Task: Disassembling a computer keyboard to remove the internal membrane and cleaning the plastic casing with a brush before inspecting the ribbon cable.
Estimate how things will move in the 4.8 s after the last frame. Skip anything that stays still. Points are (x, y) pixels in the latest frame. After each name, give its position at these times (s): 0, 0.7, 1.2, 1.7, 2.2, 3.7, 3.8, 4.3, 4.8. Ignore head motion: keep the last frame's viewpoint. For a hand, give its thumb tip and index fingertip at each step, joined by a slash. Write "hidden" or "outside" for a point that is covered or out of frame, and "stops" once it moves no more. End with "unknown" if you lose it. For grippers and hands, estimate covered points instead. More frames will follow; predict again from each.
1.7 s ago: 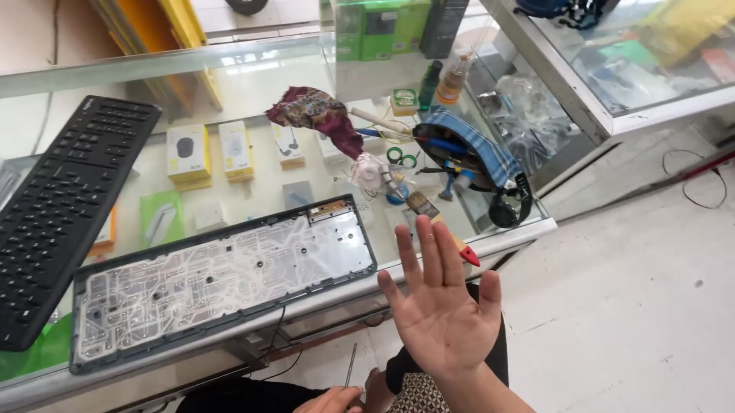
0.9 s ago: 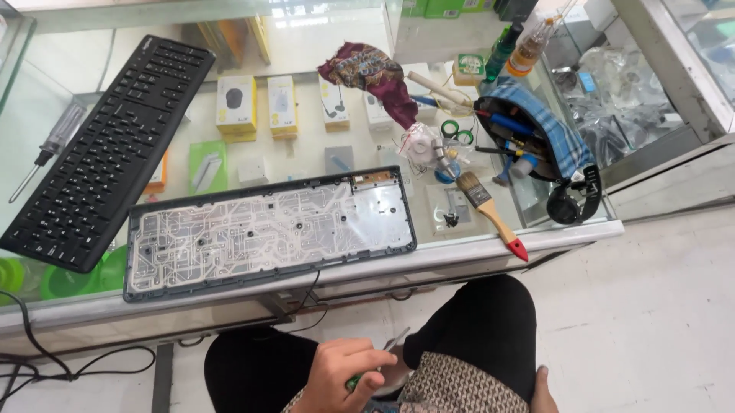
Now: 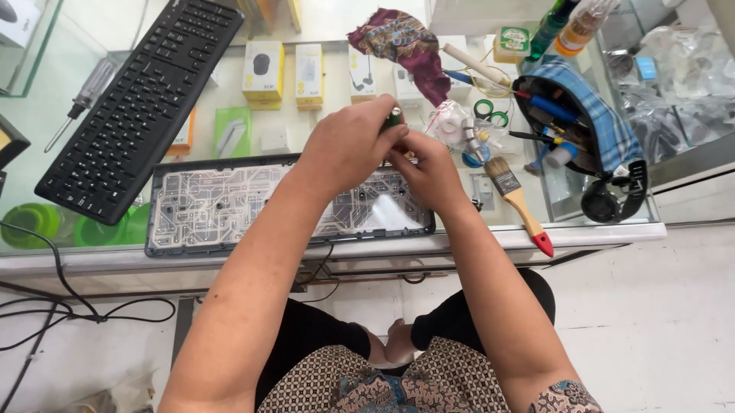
green-handled screwdriver: (393, 119) (388, 123) (389, 127) hidden hidden hidden hidden (439, 112) (415, 120)
left hand: (400, 129)/(392, 119) (388, 116)/(410, 103) (383, 120)/(414, 108) (387, 136)/(391, 131) (381, 134)/(374, 147) (425, 135)/(385, 123) (396, 132)/(388, 123) (362, 167)/(365, 165) (413, 122)/(416, 98)
right hand: (384, 150)/(382, 148) (389, 152)/(386, 149) (389, 151)/(389, 154) (384, 156)/(389, 164) (387, 157)/(390, 166) (391, 162)/(406, 176) (389, 162)/(402, 176) (415, 131)/(413, 110) (400, 146)/(397, 149)

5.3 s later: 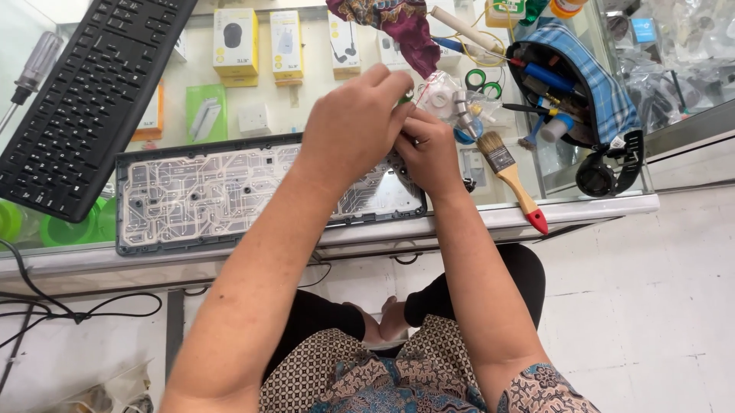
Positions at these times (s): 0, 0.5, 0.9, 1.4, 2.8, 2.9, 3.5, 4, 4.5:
left hand: (405, 105)/(399, 99) (380, 110)/(385, 120) (371, 123)/(380, 141) (385, 114)/(395, 123) (372, 107)/(389, 114) (366, 103)/(387, 117) (372, 97)/(386, 107) (382, 98)/(396, 103) (376, 99)/(390, 111)
right hand: (391, 128)/(400, 145) (385, 133)/(380, 133) (399, 146)/(406, 156) (408, 146)/(419, 153) (397, 134)/(403, 148) stops

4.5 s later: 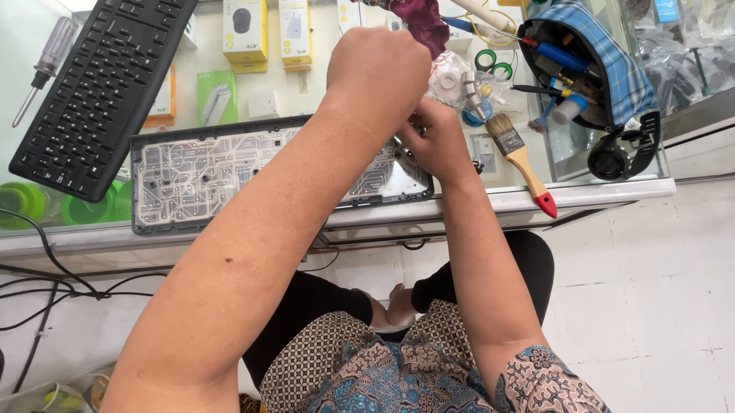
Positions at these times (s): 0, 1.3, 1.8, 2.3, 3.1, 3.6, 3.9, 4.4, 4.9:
left hand: (384, 80)/(398, 92) (403, 74)/(421, 68) (399, 69)/(423, 67) (425, 94)/(447, 98) (407, 93)/(426, 111) (430, 95)/(437, 102) (421, 82)/(439, 109) (427, 70)/(438, 89) (428, 79)/(435, 96)
right hand: (401, 119)/(407, 127) (418, 104)/(417, 113) (422, 107)/(423, 120) (439, 133)/(450, 143) (435, 142)/(446, 148) (433, 138)/(441, 146) (439, 142)/(449, 145) (438, 132)/(443, 145) (434, 127)/(434, 140)

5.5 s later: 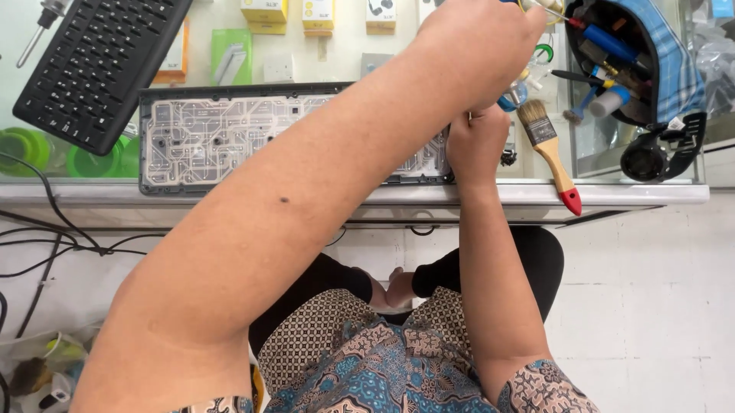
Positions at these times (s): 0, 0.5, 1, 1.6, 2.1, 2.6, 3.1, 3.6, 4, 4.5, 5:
green-handled screwdriver: hidden hidden (359, 59) (322, 130) (319, 130) (317, 130) (303, 130) stops
bunch of small black screws: (508, 157) (508, 157) (508, 157) (508, 157) (508, 157) (508, 157) (508, 157) (508, 157) (488, 151) (475, 136) (461, 120)
left hand: (474, 60)/(511, 37) (460, 51)/(473, 49) (341, 19)/(320, 88) (291, 120)/(303, 155) (286, 121)/(299, 153) (287, 122)/(299, 152) (267, 124)/(286, 155) stops
right hand: (469, 119)/(482, 130) (461, 103)/(453, 114) (449, 104)/(443, 91) (455, 91)/(452, 90) (428, 123)/(422, 116) (405, 112)/(397, 109) (383, 123)/(382, 125) (516, 156)/(519, 154) (489, 152)/(487, 142) (423, 123)/(423, 113) (471, 112)/(471, 109)

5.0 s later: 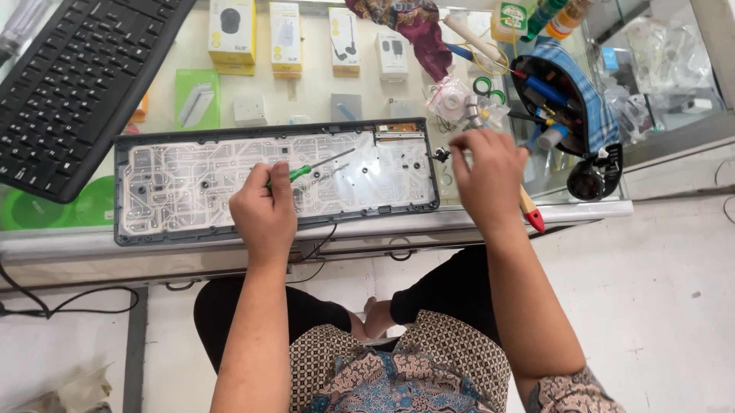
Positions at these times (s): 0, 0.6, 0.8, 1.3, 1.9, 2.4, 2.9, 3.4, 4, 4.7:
green-handled screwdriver: (308, 169) (311, 170) (311, 171) (313, 168) (296, 174) (378, 188) (385, 170) stops
small keyboard controller circuit board: (397, 127) (397, 127) (397, 127) (397, 127) (397, 127) (397, 127) (404, 136) (404, 131) (392, 129) (384, 97)
thin metal retaining bar: (399, 135) (399, 136) (395, 139) (430, 156) (473, 177) stops
left hand: (277, 163)/(287, 193) (280, 163)/(288, 193) (282, 164)/(288, 193) (285, 165)/(291, 190) (313, 160)/(297, 163) (383, 185)/(387, 173) (384, 183)/(392, 166) (387, 178)/(388, 158) (385, 184)/(385, 169) (384, 185)/(381, 167)
right hand: (453, 148)/(454, 145) (417, 142)/(414, 133) (408, 138)/(408, 133) (481, 185)/(485, 183) (407, 195)/(411, 172) (399, 199)/(408, 181) (402, 196)/(409, 181) (408, 191)/(410, 178) (410, 128)/(412, 125) (390, 87)/(391, 85)

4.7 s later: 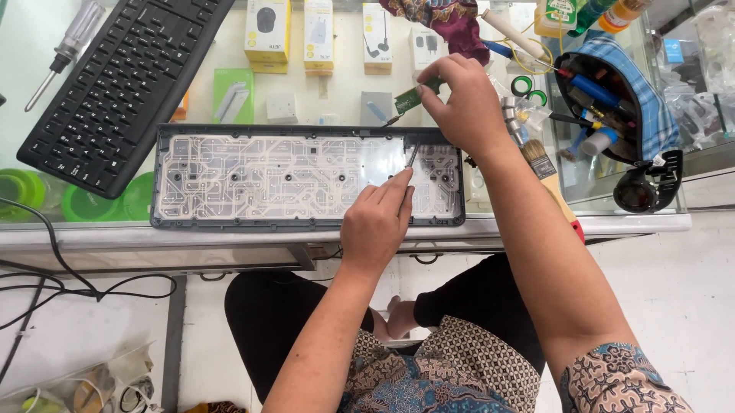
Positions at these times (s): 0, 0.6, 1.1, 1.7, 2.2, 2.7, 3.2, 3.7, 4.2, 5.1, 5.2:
green-handled screwdriver: (408, 172) (381, 189) (229, 201) (225, 206) (224, 202) (225, 200) (31, 153) (190, 211) (274, 242) (262, 247) (188, 222)
translucent keyboard membrane sheet: (310, 178) (310, 178) (310, 178) (310, 178) (311, 179) (314, 146) (226, 114) (282, 184) (315, 220) (355, 232) (293, 185)
small keyboard controller circuit board: (415, 98) (428, 119) (434, 124) stops
left hand: (410, 189)/(408, 171) (387, 192)/(390, 177) (238, 198)/(234, 184) (231, 203)/(225, 191) (231, 203)/(224, 189) (315, 240)/(247, 193) (57, 116)/(63, 110) (236, 185)/(223, 156) (294, 237)/(275, 223) (270, 240)/(274, 225) (223, 213)/(200, 201)
right hand: (421, 88)/(422, 85) (445, 116)/(446, 94) (442, 162)/(441, 144) (446, 165)/(449, 143) (450, 155)/(454, 153) (420, 76)/(411, 73) (435, 186)/(424, 148) (391, 259)/(352, 267) (393, 301)/(385, 281) (426, 403)/(384, 353) (402, 352)/(379, 330)

